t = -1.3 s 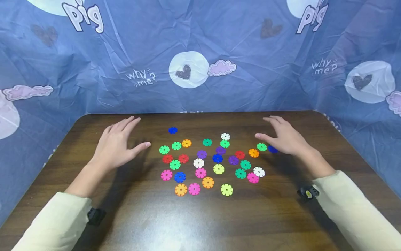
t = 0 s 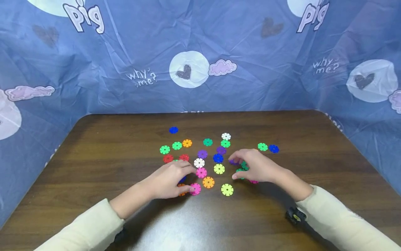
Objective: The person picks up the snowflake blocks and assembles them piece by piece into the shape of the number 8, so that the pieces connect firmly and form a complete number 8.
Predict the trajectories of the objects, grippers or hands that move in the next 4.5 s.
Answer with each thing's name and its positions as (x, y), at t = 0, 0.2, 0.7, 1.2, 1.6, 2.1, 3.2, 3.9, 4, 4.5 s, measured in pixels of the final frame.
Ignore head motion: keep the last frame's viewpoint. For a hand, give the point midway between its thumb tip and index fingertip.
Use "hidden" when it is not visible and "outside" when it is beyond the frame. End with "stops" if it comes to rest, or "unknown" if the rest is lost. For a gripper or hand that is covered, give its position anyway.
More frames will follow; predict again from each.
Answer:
pink snowflake block: (195, 189) (195, 189) (197, 188) (198, 181) (198, 166) (199, 165) (201, 171) (204, 181) (202, 180) (190, 178)
yellow snowflake block: (227, 190) (227, 190) (226, 189) (220, 179) (215, 165) (210, 160) (210, 163) (209, 171) (207, 170) (194, 168)
left hand: (193, 178) (196, 186) (196, 187) (195, 177) (195, 162) (196, 160) (198, 164) (202, 174) (200, 174) (189, 171)
right hand: (228, 167) (225, 178) (223, 186) (217, 175) (213, 161) (209, 157) (208, 161) (206, 167) (205, 169) (202, 176)

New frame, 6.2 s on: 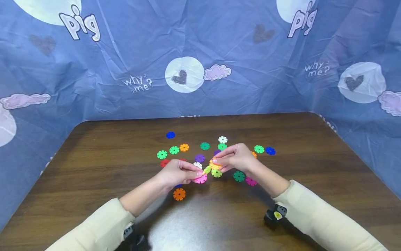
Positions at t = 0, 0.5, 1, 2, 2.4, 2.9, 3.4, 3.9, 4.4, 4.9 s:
pink snowflake block: (200, 178) (204, 176) (207, 171) (209, 190) (207, 188) (201, 188) (203, 188) (202, 190) (204, 188) (211, 196)
yellow snowflake block: (207, 169) (212, 169) (212, 162) (209, 181) (207, 178) (204, 178) (204, 179) (204, 180) (206, 178) (210, 187)
orange snowflake block: (216, 164) (218, 165) (215, 155) (210, 172) (208, 170) (206, 171) (206, 171) (207, 172) (208, 171) (209, 178)
yellow snowflake block: (216, 173) (216, 173) (216, 173) (216, 173) (216, 173) (217, 174) (216, 168) (214, 168) (213, 165) (213, 171)
left hand: (200, 171) (205, 168) (206, 165) (207, 169) (205, 167) (203, 167) (203, 167) (204, 168) (205, 166) (206, 172)
right hand: (211, 159) (213, 159) (216, 151) (210, 166) (214, 167) (213, 172) (213, 164) (211, 164) (210, 162) (211, 166)

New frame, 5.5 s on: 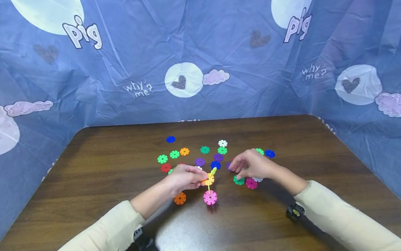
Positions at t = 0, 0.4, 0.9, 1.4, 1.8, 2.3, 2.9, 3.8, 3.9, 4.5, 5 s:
pink snowflake block: (210, 197) (209, 197) (205, 197) (204, 197) (201, 199) (211, 194) (226, 202) (226, 208) (225, 205) (225, 204) (222, 207)
yellow snowflake block: (209, 188) (208, 188) (205, 187) (204, 187) (204, 189) (210, 184) (220, 193) (219, 201) (218, 198) (217, 197) (215, 200)
orange snowflake block: (208, 179) (207, 180) (205, 179) (206, 179) (206, 181) (210, 176) (214, 186) (212, 194) (211, 192) stops
yellow snowflake block: (212, 172) (212, 172) (210, 172) (211, 172) (213, 177) (215, 169) (216, 177) (211, 183) stops
teal snowflake block: (239, 179) (239, 179) (228, 171) (221, 167) (222, 172) (221, 163) (216, 170) (211, 176) stops
pink snowflake block: (251, 183) (251, 183) (251, 183) (251, 183) (251, 183) (251, 183) (251, 183) (251, 183) (251, 183) (251, 183) (242, 178)
right hand: (230, 172) (234, 176) (224, 168) (218, 162) (217, 167) (217, 156) (214, 165) (215, 170) (222, 169) (246, 180) (238, 175)

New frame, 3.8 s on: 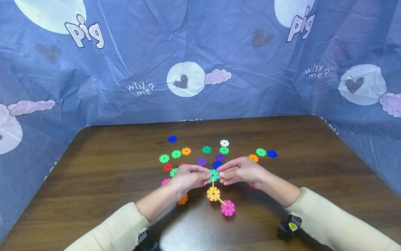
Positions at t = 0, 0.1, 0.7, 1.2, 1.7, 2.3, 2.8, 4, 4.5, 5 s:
pink snowflake block: (228, 208) (227, 205) (227, 204) (224, 207) (224, 204) (220, 206) (228, 204) (229, 204) (223, 206) (219, 209)
yellow snowflake block: (221, 201) (220, 198) (219, 197) (217, 200) (217, 197) (214, 198) (220, 196) (222, 198) (216, 200) (212, 201)
pink snowflake block: (252, 186) (252, 186) (254, 183) (245, 178) (223, 167) (216, 166) (216, 165) (214, 167) stops
white snowflake block: (260, 179) (260, 179) (260, 179) (260, 179) (260, 179) (260, 179) (260, 179) (262, 177) (254, 173) (229, 162)
right hand: (217, 170) (223, 169) (248, 180) (240, 175) (220, 165) (214, 163) (214, 161) (257, 175) (250, 169) (227, 159)

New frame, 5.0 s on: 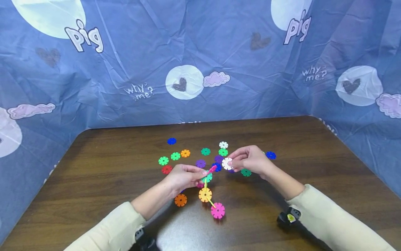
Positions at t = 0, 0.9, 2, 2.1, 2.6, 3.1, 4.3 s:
pink snowflake block: (218, 211) (214, 216) (238, 218) (238, 217) (236, 213) (235, 212) (233, 218)
yellow snowflake block: (211, 203) (209, 207) (229, 214) (229, 214) (227, 211) (226, 210) (224, 214)
orange snowflake block: (206, 195) (203, 198) (220, 211) (219, 212) (217, 209) (216, 208) (214, 211)
yellow snowflake block: (206, 185) (205, 189) (215, 202) (214, 203) (212, 200) (211, 200) (209, 202)
teal snowflake block: (207, 178) (208, 181) (209, 193) (208, 194) (206, 192) stops
pink snowflake block: (212, 169) (213, 175) (211, 184) (210, 184) (207, 183) stops
white snowflake block: (227, 164) (220, 170) (213, 176) (212, 177) (209, 175) stops
teal snowflake block: (246, 172) (246, 172) (246, 172) (246, 172) (246, 172) (246, 171) (216, 170)
right hand: (226, 161) (218, 166) (211, 170) (211, 171) (223, 160) (243, 169) (214, 168)

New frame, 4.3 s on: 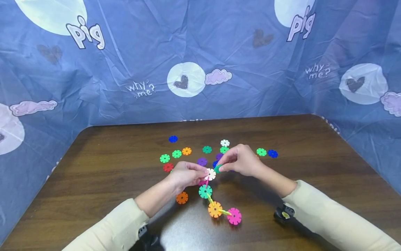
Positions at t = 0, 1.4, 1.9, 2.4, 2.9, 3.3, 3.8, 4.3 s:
pink snowflake block: (234, 216) (243, 207) (242, 210) (238, 213) (233, 213) (233, 216) (228, 220) (234, 214)
yellow snowflake block: (225, 213) (234, 206) (232, 209) (228, 211) (224, 210) (224, 212) (219, 216) (226, 212)
orange snowflake block: (215, 209) (224, 206) (222, 208) (217, 208) (214, 207) (214, 208) (209, 211) (215, 208)
purple snowflake block: (234, 166) (234, 166) (235, 168) (233, 169) (224, 160) (222, 161) (221, 165) (220, 161)
right hand: (216, 166) (224, 158) (229, 166) (227, 167) (221, 157) (219, 157) (217, 161) (216, 157)

